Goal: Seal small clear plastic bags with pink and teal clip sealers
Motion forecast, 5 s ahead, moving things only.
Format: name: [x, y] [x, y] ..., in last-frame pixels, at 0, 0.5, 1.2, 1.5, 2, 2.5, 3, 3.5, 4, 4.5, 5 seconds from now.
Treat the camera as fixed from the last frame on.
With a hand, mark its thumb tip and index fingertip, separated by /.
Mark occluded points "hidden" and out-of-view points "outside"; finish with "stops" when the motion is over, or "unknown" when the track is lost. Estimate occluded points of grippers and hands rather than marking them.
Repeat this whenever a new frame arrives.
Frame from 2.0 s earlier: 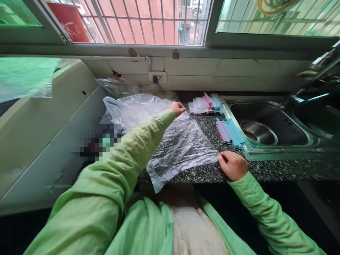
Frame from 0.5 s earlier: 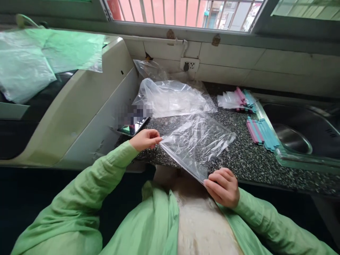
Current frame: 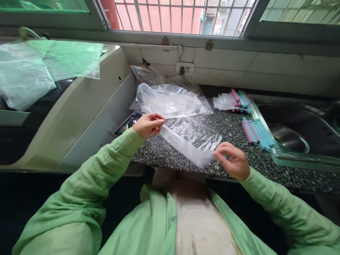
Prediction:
clear plastic bag: [190, 140] [199, 133] [198, 134] [198, 134] [188, 137] [189, 140] [187, 143] stops
left hand: [168, 121]/[164, 121] [184, 110]/[182, 112] [173, 130]/[172, 129] [177, 133]/[175, 132] [168, 142]/[164, 141] [171, 148]/[172, 144] [171, 156]/[169, 156] [173, 139]/[174, 135] [174, 143]/[173, 137] [174, 144]/[172, 133] [174, 161]/[175, 157]
right hand: [216, 154]/[216, 157] [221, 132]/[222, 135] [221, 151]/[221, 151] [210, 159]/[209, 155] [211, 160]/[210, 158] [212, 159]/[210, 156] [207, 161]/[204, 156] [203, 136]/[200, 132] [197, 134]/[195, 128] [195, 137]/[194, 130] [199, 157]/[197, 154]

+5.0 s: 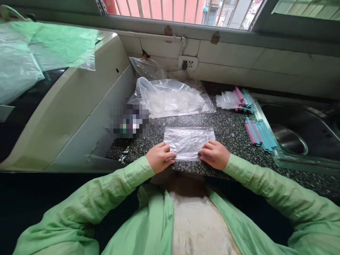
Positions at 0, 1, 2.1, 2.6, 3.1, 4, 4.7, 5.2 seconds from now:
clear plastic bag: [189, 142] [190, 134] [194, 128] [189, 131] [192, 126] [197, 146] [197, 156] [196, 156]
left hand: [175, 161]/[176, 157] [171, 129]/[170, 131] [182, 130]/[182, 128] [182, 135]/[182, 131] [186, 137]/[184, 134] [190, 160]/[188, 152] [198, 174]/[198, 172] [193, 167]/[196, 165]
right hand: [200, 157]/[199, 154] [214, 139]/[214, 141] [206, 121]/[207, 122] [196, 128]/[197, 128] [203, 120]/[202, 119] [208, 153]/[217, 156] [208, 147]/[199, 146] [202, 154]/[197, 152]

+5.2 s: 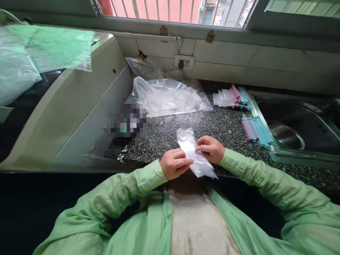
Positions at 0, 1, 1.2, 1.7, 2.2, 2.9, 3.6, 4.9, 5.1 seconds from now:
clear plastic bag: [193, 154] [187, 139] [186, 139] [186, 139] [185, 137] [196, 129] [198, 125] [190, 117] [190, 117]
left hand: [190, 164]/[193, 162] [182, 148]/[178, 150] [185, 153]/[183, 149] [185, 153]/[182, 153] [182, 144]/[182, 146] [193, 119]/[190, 124] [191, 116]/[188, 123] [183, 108]/[180, 112] [182, 108]/[180, 111]
right hand: [199, 152]/[195, 150] [196, 145]/[199, 146] [196, 145]/[196, 142] [193, 148]/[195, 150] [192, 143]/[191, 143] [199, 120]/[199, 121] [202, 118]/[203, 121] stops

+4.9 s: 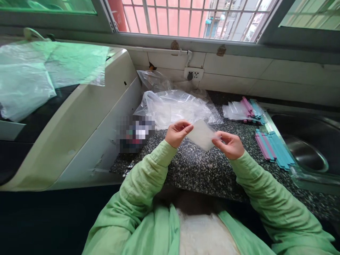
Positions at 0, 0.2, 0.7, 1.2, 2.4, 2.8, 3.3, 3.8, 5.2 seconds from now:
clear plastic bag: [202, 135] [202, 134] [199, 136] [197, 139] [198, 136] [200, 140] [202, 138] [202, 138] [201, 143]
left hand: [196, 127]/[192, 128] [195, 126]/[191, 128] [196, 126]/[192, 128] [198, 129]/[193, 132] [196, 126]/[190, 129] [199, 129]/[193, 133] [199, 129]/[195, 132] [198, 128]/[192, 132] [201, 132]/[195, 135]
right hand: [212, 139]/[214, 141] [214, 137]/[214, 140] [210, 140]/[211, 144] [206, 142]/[207, 143] [207, 141]/[207, 145] [207, 142]/[208, 143] stops

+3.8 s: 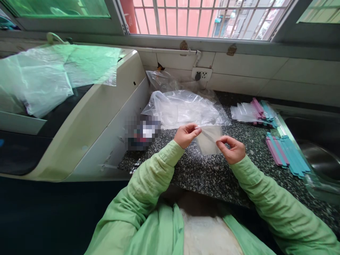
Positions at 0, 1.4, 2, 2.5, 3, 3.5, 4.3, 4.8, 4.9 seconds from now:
clear plastic bag: [209, 140] [208, 144] [209, 146] [209, 146] [211, 149] [211, 148] [210, 150] [207, 149] [207, 150]
left hand: [205, 129]/[199, 132] [208, 133]/[201, 136] [210, 135]/[202, 138] [211, 135]/[203, 139] [213, 138]/[205, 141] stops

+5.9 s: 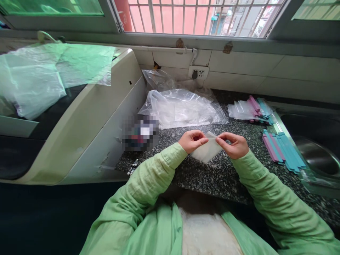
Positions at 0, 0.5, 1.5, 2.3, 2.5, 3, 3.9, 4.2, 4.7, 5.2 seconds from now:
clear plastic bag: [207, 147] [207, 146] [209, 148] [212, 145] [213, 148] [214, 148] [218, 143] [216, 145] [214, 146] [215, 148]
left hand: [211, 139]/[205, 141] [210, 138]/[204, 141] [211, 142]/[205, 144] [210, 141]/[205, 144] [211, 144]/[206, 146] [213, 144]/[206, 147] [210, 141]/[203, 146] [211, 145]/[203, 147] [213, 145]/[205, 148] [212, 148]/[205, 150]
right hand: [216, 138]/[217, 141] [217, 138]/[217, 140] [217, 138]/[217, 141] [220, 135]/[220, 137] [219, 136]/[219, 137] [220, 134]/[220, 138] [226, 129]/[226, 132] [223, 132]/[223, 135] stops

